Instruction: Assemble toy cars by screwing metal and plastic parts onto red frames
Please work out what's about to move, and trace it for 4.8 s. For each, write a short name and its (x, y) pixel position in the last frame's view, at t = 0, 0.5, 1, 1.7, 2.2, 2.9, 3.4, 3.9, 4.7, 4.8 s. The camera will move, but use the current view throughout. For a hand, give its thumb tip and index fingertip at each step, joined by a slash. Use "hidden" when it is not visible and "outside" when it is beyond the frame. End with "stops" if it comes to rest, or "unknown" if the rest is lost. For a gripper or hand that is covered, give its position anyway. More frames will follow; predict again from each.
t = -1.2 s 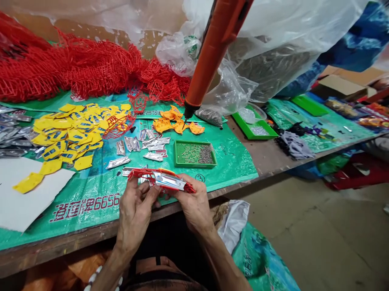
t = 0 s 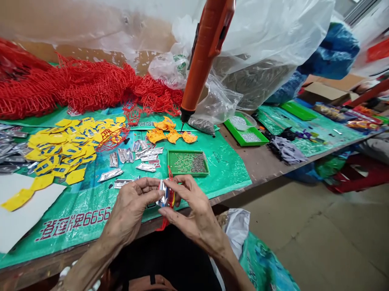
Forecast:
red toy car frame with silver and yellow panels: (167, 196) (167, 195) (158, 187) (159, 184) (161, 184) stops
orange electric screwdriver: (205, 53) (205, 53) (205, 53) (206, 61) (212, 62) (211, 72) (209, 86) (204, 92) (201, 96) (205, 85)
left hand: (169, 192)/(166, 184) (170, 187)/(173, 185) (158, 181)/(162, 180) (158, 174)/(155, 179) (160, 173)/(158, 179) (162, 174)/(160, 178) (160, 179)/(160, 180) (161, 177)/(160, 178) (164, 178)/(164, 171) (164, 177)/(163, 166)
right hand: (164, 210)/(164, 181) (162, 208)/(163, 181) (157, 198)/(157, 168) (181, 87)/(194, 84) (196, 76)/(200, 78) (183, 98)/(197, 91) (177, 115)/(189, 121) (175, 118)/(185, 124) (172, 122)/(182, 116) (174, 116)/(184, 108)

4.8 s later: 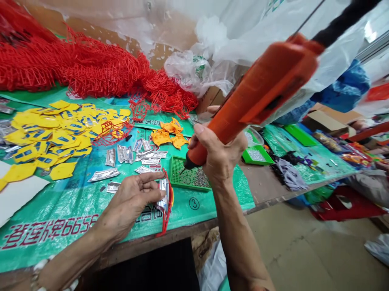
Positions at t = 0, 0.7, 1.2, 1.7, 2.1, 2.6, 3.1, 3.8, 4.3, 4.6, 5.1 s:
orange electric screwdriver: (252, 95) (270, 69) (263, 71) hidden (266, 74) hidden (265, 79) (266, 82) (261, 84) (270, 84) (270, 81)
right hand: (197, 124)/(209, 116) (200, 98)/(216, 66) (186, 106)/(217, 54) (191, 106)/(223, 52) (193, 107)/(211, 71) (193, 109)/(200, 100) (195, 111)/(209, 85) (197, 109)/(212, 75) (196, 112)/(209, 86) (203, 107)/(223, 66) (207, 105)/(221, 66)

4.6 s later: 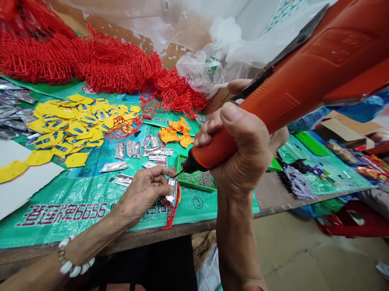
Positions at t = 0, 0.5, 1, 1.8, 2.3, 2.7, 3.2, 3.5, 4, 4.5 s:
orange electric screwdriver: (298, 83) (298, 81) (287, 84) (290, 88) (306, 91) (309, 92) (308, 94) (305, 91) hidden hidden
right hand: (226, 104)/(247, 65) (230, 102)/(245, 65) (220, 109)/(236, 79) (219, 115)/(244, 74) (226, 113)/(252, 77) (228, 112)/(250, 75) (227, 111)/(245, 86) (226, 111)/(249, 77) (214, 115)/(225, 125) (211, 112)/(230, 127)

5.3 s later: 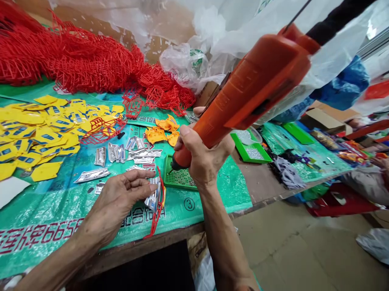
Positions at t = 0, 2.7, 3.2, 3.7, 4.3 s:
orange electric screwdriver: (243, 91) (243, 91) (241, 92) (252, 88) hidden
left hand: (160, 183)/(155, 174) (159, 186)/(155, 187) (161, 187)/(155, 186) (164, 183)/(152, 197) (162, 186)/(154, 197)
right hand: (181, 126)/(191, 132) (186, 120)/(202, 125) (187, 121)/(201, 126) unknown

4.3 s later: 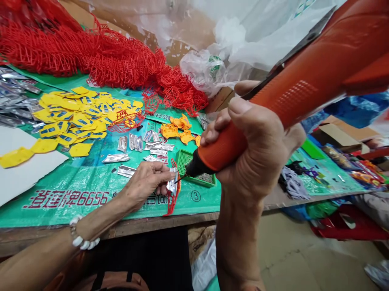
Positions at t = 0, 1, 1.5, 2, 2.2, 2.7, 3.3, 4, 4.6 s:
red toy car frame with silver and yellow panels: (174, 184) (173, 184) (172, 185) (171, 185) (171, 186) (170, 184) (170, 184) (147, 183) (123, 194)
orange electric screwdriver: (301, 87) (285, 91) (284, 95) (279, 85) (293, 94) (294, 133) (311, 103) (269, 43) (269, 43)
left hand: (177, 173)/(170, 181) (177, 174)/(172, 180) (175, 175)/(168, 182) (174, 176)/(166, 182) (173, 175)/(166, 181) (171, 175)/(163, 180) (175, 171)/(167, 181) (137, 166)/(139, 163) (140, 183)/(129, 152)
right hand: (234, 99)/(248, 91) (217, 109)/(235, 96) (206, 124)/(230, 99) (199, 114)/(210, 113) (206, 116)/(218, 110) (202, 134)/(220, 121) (243, 111)/(256, 99) (180, 179)/(178, 167) (141, 190)/(127, 194)

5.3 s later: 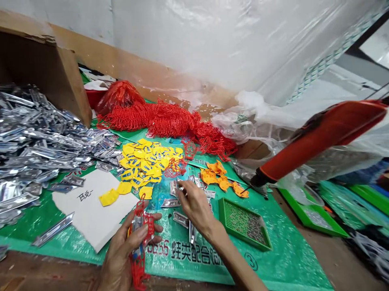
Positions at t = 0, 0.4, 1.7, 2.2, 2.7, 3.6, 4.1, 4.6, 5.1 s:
red toy car frame with silver and yellow panels: (141, 238) (141, 231) (136, 239) (133, 231) (131, 224) (131, 240) stops
orange plastic car panel: (208, 177) (208, 177) (208, 177) (208, 177) (208, 177) (208, 177) (208, 177) (206, 175) (201, 169)
left hand: (149, 220)/(145, 203) (145, 220)/(144, 199) (131, 226)/(142, 204) unknown
right hand: (179, 191)/(173, 186) (176, 182)/(169, 175) (174, 188)/(168, 186) (172, 192)/(173, 191) (172, 191)/(170, 190) (172, 189)/(166, 186) (172, 189)/(167, 188) (202, 177)/(206, 171) (202, 172)/(204, 178)

